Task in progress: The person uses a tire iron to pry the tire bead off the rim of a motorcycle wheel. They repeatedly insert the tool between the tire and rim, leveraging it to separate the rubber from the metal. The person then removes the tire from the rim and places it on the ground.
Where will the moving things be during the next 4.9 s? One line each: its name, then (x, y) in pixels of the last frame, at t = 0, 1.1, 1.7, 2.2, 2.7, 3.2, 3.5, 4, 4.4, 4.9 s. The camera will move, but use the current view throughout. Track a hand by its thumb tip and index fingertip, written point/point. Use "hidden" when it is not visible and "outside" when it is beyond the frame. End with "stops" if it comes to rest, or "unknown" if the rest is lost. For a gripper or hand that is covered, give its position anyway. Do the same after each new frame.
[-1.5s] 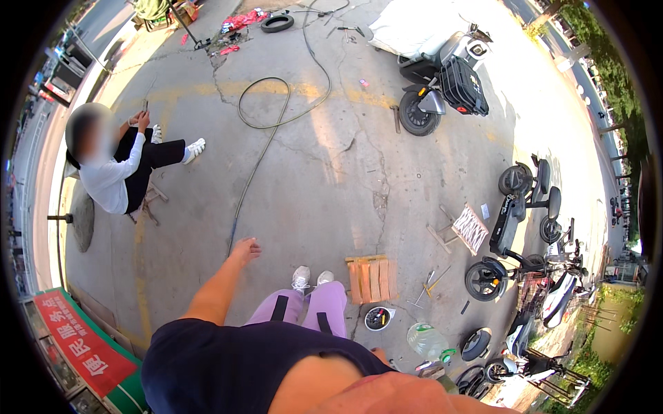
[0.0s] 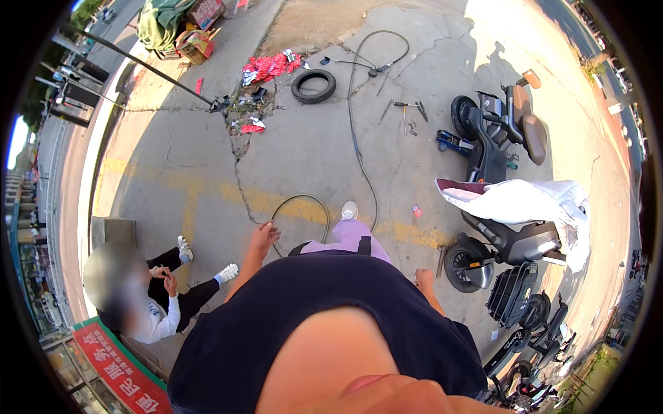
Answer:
small metal valve tool: hidden hidden hidden hidden (493, 57) (424, 33) (431, 48) (440, 73) (445, 98) hidden
left hand: (271, 225)/(275, 224) (343, 26)/(343, 30) (380, 6)/(377, 9) (461, 7)/(459, 10) outside (501, 20)/(500, 22) (484, 31)/(482, 32) (466, 80)/(461, 81) (469, 104)/(464, 109) (470, 113)/(470, 121)
right hand: (418, 268)/(418, 272) (424, 121)/(420, 127) (441, 91)/(437, 94) (471, 67)/(468, 70) (493, 56)/(489, 57) (427, 35)/(423, 33) (434, 41)/(430, 40) (441, 78)/(440, 77) (445, 103)/(446, 103) (455, 132)/(459, 134)

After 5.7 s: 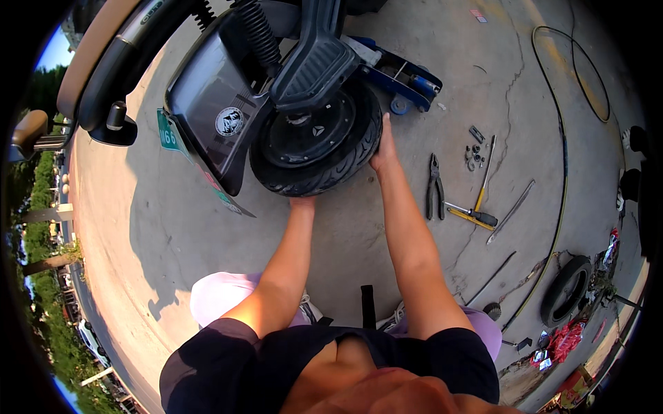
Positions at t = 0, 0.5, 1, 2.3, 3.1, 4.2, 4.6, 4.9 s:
left hand: (289, 170)/(300, 155) (294, 164)/(305, 154) (314, 169)/(330, 159) (273, 169)/(291, 158) (314, 189)/(316, 186) (263, 164)/(265, 158) (258, 168)/(268, 160) (337, 164)/(348, 161)
right hand: (388, 114)/(363, 111) (383, 120)/(364, 116) (384, 112)/(364, 115) (394, 107)/(365, 107) (374, 108)/(358, 108) (365, 134)/(357, 128) stops

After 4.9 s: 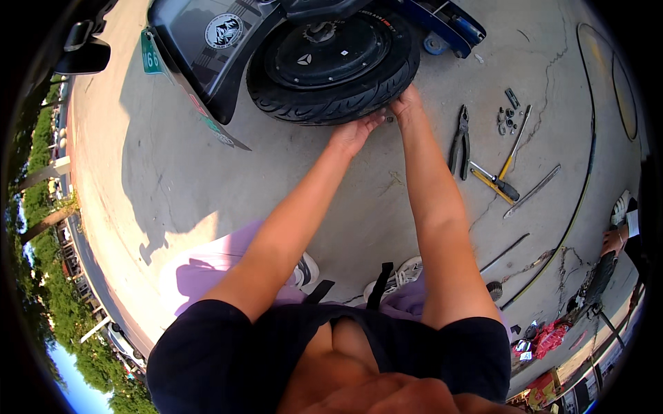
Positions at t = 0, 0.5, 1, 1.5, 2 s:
scooter rear wheel with black tire: (333, 64) (339, 67) (334, 65) (325, 57) (318, 55)
small metal valve tool: hidden (419, 84) (404, 101) (392, 119) (392, 119)
left hand: (354, 98)/(367, 96) (353, 73)/(367, 66) (362, 70)/(377, 64) (358, 61)/(375, 55) (349, 55)/(366, 50)
right hand: (393, 67)/(385, 62) (416, 79)/(412, 71) (407, 97)/(406, 96) (536, 278)/(534, 283) (515, 312)/(511, 306)

